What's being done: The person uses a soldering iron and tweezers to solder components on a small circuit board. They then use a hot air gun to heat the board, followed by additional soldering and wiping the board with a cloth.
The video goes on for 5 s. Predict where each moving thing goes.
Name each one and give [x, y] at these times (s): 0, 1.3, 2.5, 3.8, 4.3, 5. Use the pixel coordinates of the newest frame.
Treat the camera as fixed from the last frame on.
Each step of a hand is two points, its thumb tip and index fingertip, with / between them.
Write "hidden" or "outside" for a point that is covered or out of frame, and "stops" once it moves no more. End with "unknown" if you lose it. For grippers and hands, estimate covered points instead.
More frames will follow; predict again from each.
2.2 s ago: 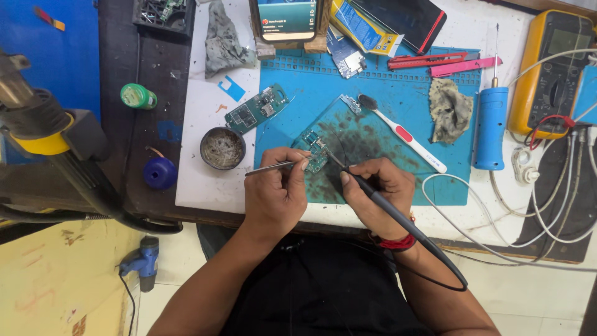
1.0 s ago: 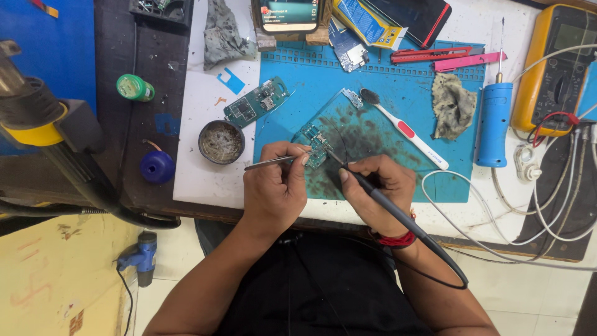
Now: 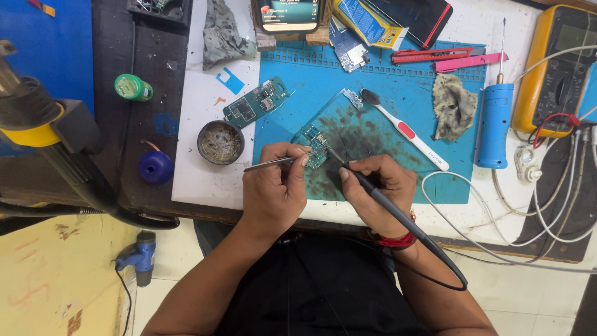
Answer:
dark grey soldering iron: [381, 198] [345, 168] [382, 208] [377, 213] stops
metal tweezers: [276, 161] [238, 173] [272, 160] stops
small teal circuit board with narrow arm: [313, 145] [312, 155] [324, 156] stops
left hand: [304, 155]/[295, 151] [261, 169]/[245, 161] [298, 158]/[289, 154] stops
right hand: [345, 171]/[353, 168] [325, 171]/[308, 127] [351, 186]/[361, 181] [342, 191]/[351, 188] stops

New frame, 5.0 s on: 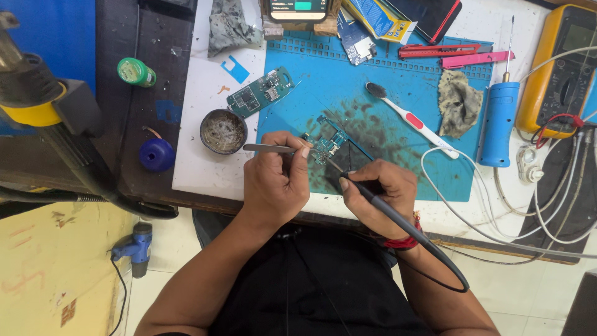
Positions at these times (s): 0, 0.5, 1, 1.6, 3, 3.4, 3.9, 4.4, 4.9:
dark grey soldering iron: [381, 203] [381, 205] [381, 203] [379, 202] [381, 204] [380, 205] [380, 205] [378, 205] [369, 182]
metal tweezers: [279, 148] [279, 149] [279, 149] [278, 148] [278, 150] [278, 150] [278, 149] [278, 149] [266, 156]
left hand: [305, 148]/[295, 142] [305, 149]/[295, 143] [305, 149]/[295, 143] [304, 148]/[294, 142] [305, 149]/[295, 143] [305, 149]/[295, 143] [305, 149]/[295, 143] [305, 149]/[295, 144] [295, 155]/[282, 148]
right hand: [345, 181]/[355, 179] [346, 182]/[355, 180] [346, 181]/[355, 180] [345, 181]/[355, 179] [347, 182]/[357, 181] [347, 182]/[356, 181] [347, 181]/[355, 181] [346, 182]/[355, 180] [357, 153]/[365, 142]

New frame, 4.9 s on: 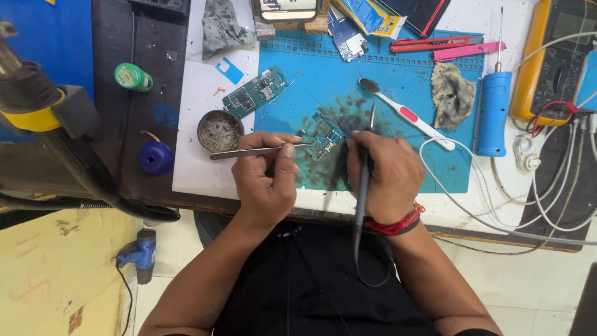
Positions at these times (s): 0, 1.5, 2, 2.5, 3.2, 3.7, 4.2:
dark grey soldering iron: [364, 173] [389, 174] stops
metal tweezers: [261, 150] [282, 129] stops
small teal circuit board with narrow arm: [326, 141] [334, 122] stops
left hand: [290, 148]/[277, 141] [308, 127]/[297, 121] stops
right hand: [351, 145]/[358, 133] [353, 155]/[361, 151] stops

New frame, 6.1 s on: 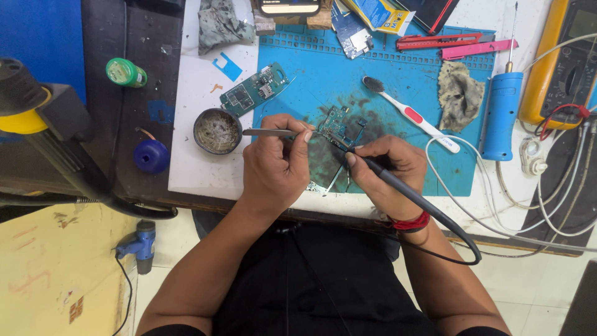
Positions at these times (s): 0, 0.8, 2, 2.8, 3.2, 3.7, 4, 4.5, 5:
dark grey soldering iron: [389, 177] [375, 178] [362, 166] [401, 177] stops
metal tweezers: [279, 133] [264, 135] [263, 150] [291, 142] stops
small teal circuit board with narrow arm: [335, 126] [336, 130] [345, 146] [338, 145] stops
left hand: [307, 131]/[297, 125] [295, 133]/[283, 126] [295, 147]/[279, 138] [318, 139]/[307, 135] stops
right hand: [352, 157]/[360, 153] [356, 162]/[354, 137] [329, 164]/[352, 126] [366, 154]/[372, 145] [361, 158]/[367, 151] stops

